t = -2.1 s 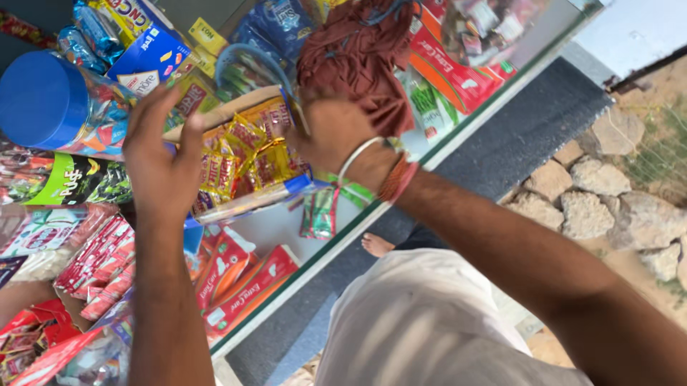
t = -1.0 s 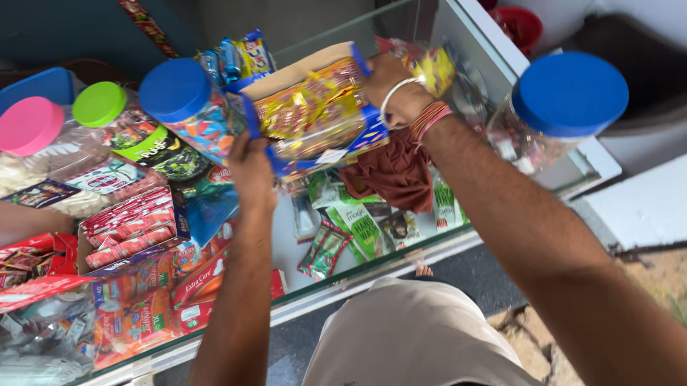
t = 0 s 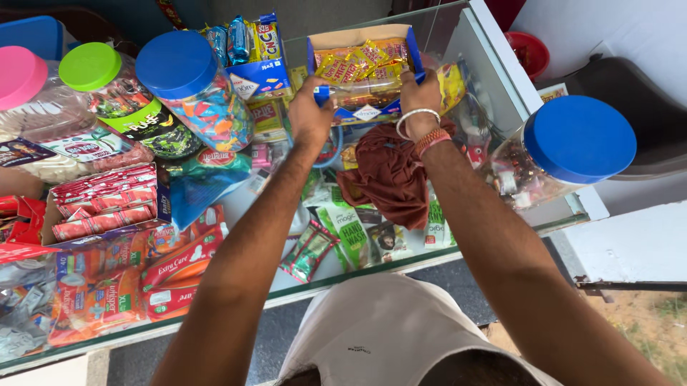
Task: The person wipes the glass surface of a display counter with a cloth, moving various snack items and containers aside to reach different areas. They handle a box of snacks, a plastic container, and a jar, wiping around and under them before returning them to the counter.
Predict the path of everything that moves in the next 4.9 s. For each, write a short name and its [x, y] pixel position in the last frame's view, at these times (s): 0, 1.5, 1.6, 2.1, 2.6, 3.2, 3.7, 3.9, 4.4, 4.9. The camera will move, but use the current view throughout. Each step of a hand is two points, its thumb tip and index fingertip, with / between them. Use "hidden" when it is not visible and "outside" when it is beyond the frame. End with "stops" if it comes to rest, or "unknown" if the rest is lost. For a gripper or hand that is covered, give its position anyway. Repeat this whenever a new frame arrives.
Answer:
blue cardboard box of yellow snack packets: [364, 73] [335, 36] [336, 38] [335, 49] [347, 41] stops
reddish-brown cloth: [389, 175] [389, 175] [389, 175] [389, 175] [389, 175] [382, 172] [312, 177] [308, 175] [376, 155] [404, 145]
clear blue-lidded jar of brown and pink candies: [556, 155] [556, 155] [556, 155] [556, 155] [556, 155] [556, 155] [556, 155] [556, 155] [556, 155] [576, 146]
left hand: [335, 101]/[323, 81] [299, 62]/[294, 55] [295, 60]/[293, 53] [307, 76]/[289, 32] [356, 126]/[344, 94] [370, 177]/[372, 147] [300, 200]/[285, 162] [309, 197]/[289, 157] [391, 179]/[370, 130] [409, 167]/[403, 123]
right hand: [407, 71]/[416, 72] [385, 24]/[391, 17] [385, 24]/[394, 15] [366, 50]/[383, 21] [379, 95]/[401, 58] [390, 160]/[388, 144] [314, 168]/[312, 153] [305, 175]/[297, 156] [392, 157]/[388, 128] [549, 158]/[603, 79]

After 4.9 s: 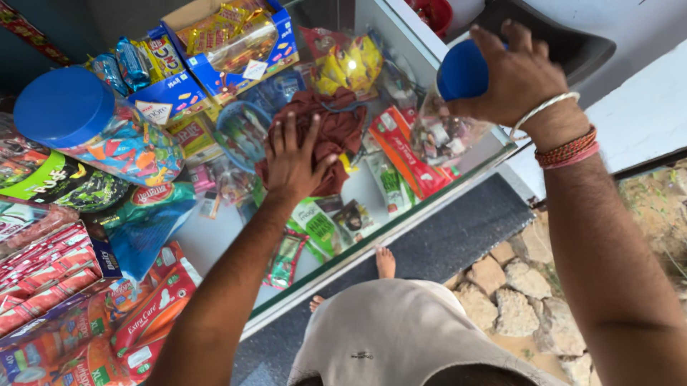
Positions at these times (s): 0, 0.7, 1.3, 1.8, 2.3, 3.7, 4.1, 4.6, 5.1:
reddish-brown cloth: [319, 139] [338, 161] [319, 146] [341, 138] [314, 147] [311, 125] [359, 143] [367, 109] [357, 68]
clear blue-lidded jar of brown and pink candies: [459, 102] [348, 77] [195, 95] [257, 81] [208, 91] [194, 96] [210, 89] [241, 77] [241, 71]
left hand: [334, 158]/[314, 117] [350, 150]/[295, 92] [256, 128]/[183, 115] [307, 120]/[241, 100] [263, 125]/[190, 118] [254, 126]/[183, 133] [271, 127]/[199, 130] [293, 122]/[223, 117] [297, 118]/[225, 123]
right hand: [450, 115]/[472, 27] [340, 78]/[346, 10] [278, 136]/[290, 87] [325, 164]/[335, 104] [288, 167]/[292, 133] [289, 133]/[290, 111] [330, 150]/[333, 127] [343, 110]/[345, 90] [334, 76]/[338, 54]

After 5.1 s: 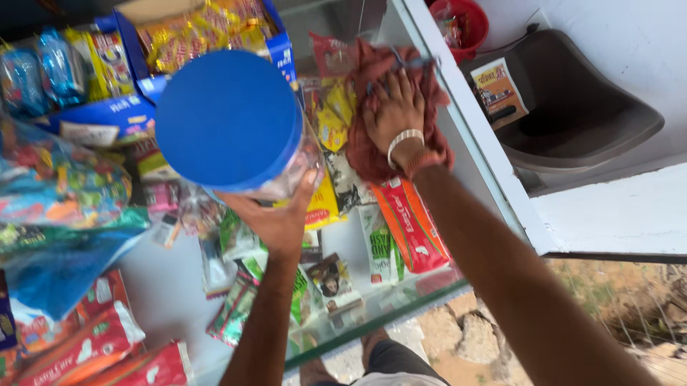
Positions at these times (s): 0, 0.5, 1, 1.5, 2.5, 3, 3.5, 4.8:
reddish-brown cloth: [395, 107] [353, 62] [428, 75] [449, 155] [471, 184] [439, 126] [455, 157] [327, 226]
clear blue-lidded jar of brown and pink candies: [242, 131] [269, 132] [284, 123] [309, 132] [301, 145] [282, 143] [223, 162] [121, 227]
left hand: [310, 176]/[213, 169] [332, 173]/[254, 155] [339, 175]/[265, 149] [355, 194]/[273, 154] [348, 199]/[267, 164] [336, 202]/[247, 175] [293, 224]/[193, 194] [197, 249]/[56, 250]
right hand: [365, 109]/[376, 83] [325, 59]/[332, 34] [406, 64]/[433, 49] [422, 145]/[451, 127] [446, 165]/[472, 147] [405, 118]/[433, 93] [428, 147]/[455, 119] [265, 240]/[253, 219]

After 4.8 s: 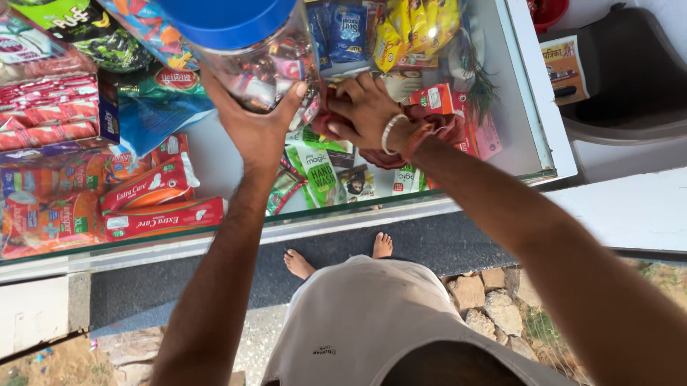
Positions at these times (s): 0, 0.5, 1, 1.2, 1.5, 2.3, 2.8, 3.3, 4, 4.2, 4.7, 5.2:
reddish-brown cloth: [392, 129] [374, 96] [354, 89] [333, 94] [323, 97] [330, 100] [309, 117] [288, 126] [262, 127] [262, 110] [252, 157] [246, 142]
clear blue-lidded jar of brown and pink candies: [255, 48] [239, 72] [230, 98] [225, 94] [221, 95] [197, 104] [190, 109] [162, 109] [121, 115] [124, 114] [141, 108] [166, 101]
left hand: [302, 88]/[207, 53] [282, 87]/[183, 61] [262, 101]/[168, 79] [257, 110]/[163, 84] [254, 112]/[160, 86] [231, 117]/[132, 98] [229, 118]/[128, 104] [206, 117]/[104, 106] [176, 122]/[66, 122] [176, 121]/[64, 121] [198, 119]/[97, 116] [205, 107]/[105, 100]
right hand: [337, 127]/[331, 106] [319, 106]/[305, 99] [298, 104]/[286, 91] [269, 120]/[262, 96] [276, 134]/[267, 121] [283, 123]/[268, 119] [276, 151]/[255, 139] [271, 160]/[253, 155] [233, 166]/[229, 165] [204, 144]/[201, 135] [243, 195]/[235, 203] [225, 184]/[216, 179]

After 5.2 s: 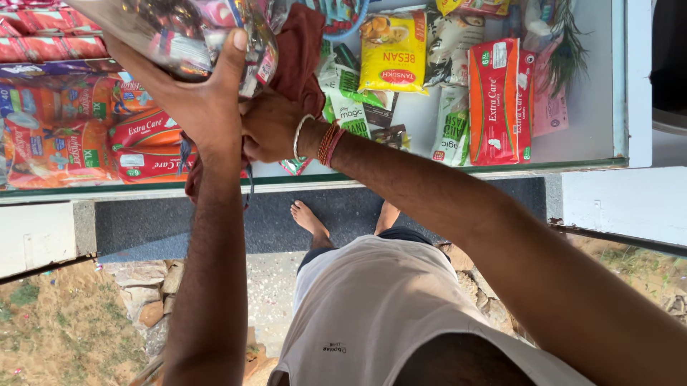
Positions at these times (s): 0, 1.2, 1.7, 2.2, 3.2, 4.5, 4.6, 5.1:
reddish-brown cloth: [277, 96] [350, 72] [344, 139] [397, 122] [426, 152] outside outside outside
clear blue-lidded jar of brown and pink candies: [193, 38] outside outside outside outside [622, 93] [642, 90] [649, 88]
left hand: [240, 50]/[118, 28] [297, 35]/outside [316, 49]/[216, 11] [352, 58]/[261, 16] [453, 63]/outside [591, 139]/[593, 3] [642, 119]/outside [637, 141]/outside
right hand: [250, 144]/[240, 137] [329, 104]/[315, 84] [339, 200]/[342, 192] [380, 171]/[377, 155] [411, 191]/[400, 174] outside outside outside

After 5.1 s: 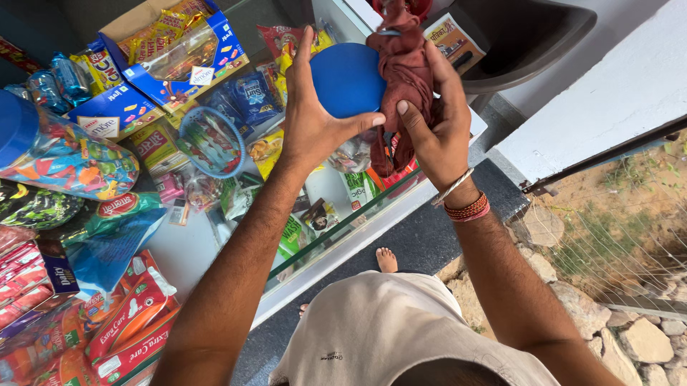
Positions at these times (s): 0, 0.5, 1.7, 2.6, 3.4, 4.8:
reddish-brown cloth: [404, 80] [387, 85] [340, 67] [336, 63] [368, 49] [380, 106]
clear blue-lidded jar of brown and pink candies: [350, 99] [341, 98] [341, 116] [342, 114] [344, 109] [346, 87]
left hand: [383, 124]/[306, 34] [372, 118]/[286, 51] [354, 124]/[328, 82] [360, 122]/[305, 65] [367, 121]/[316, 64] [377, 106]/[309, 29]
right hand: [404, 104]/[430, 52] [386, 89]/[387, 46] [308, 101]/[287, 92] [304, 68]/[286, 60] [323, 51]/[307, 48] [391, 75]/[381, 53]

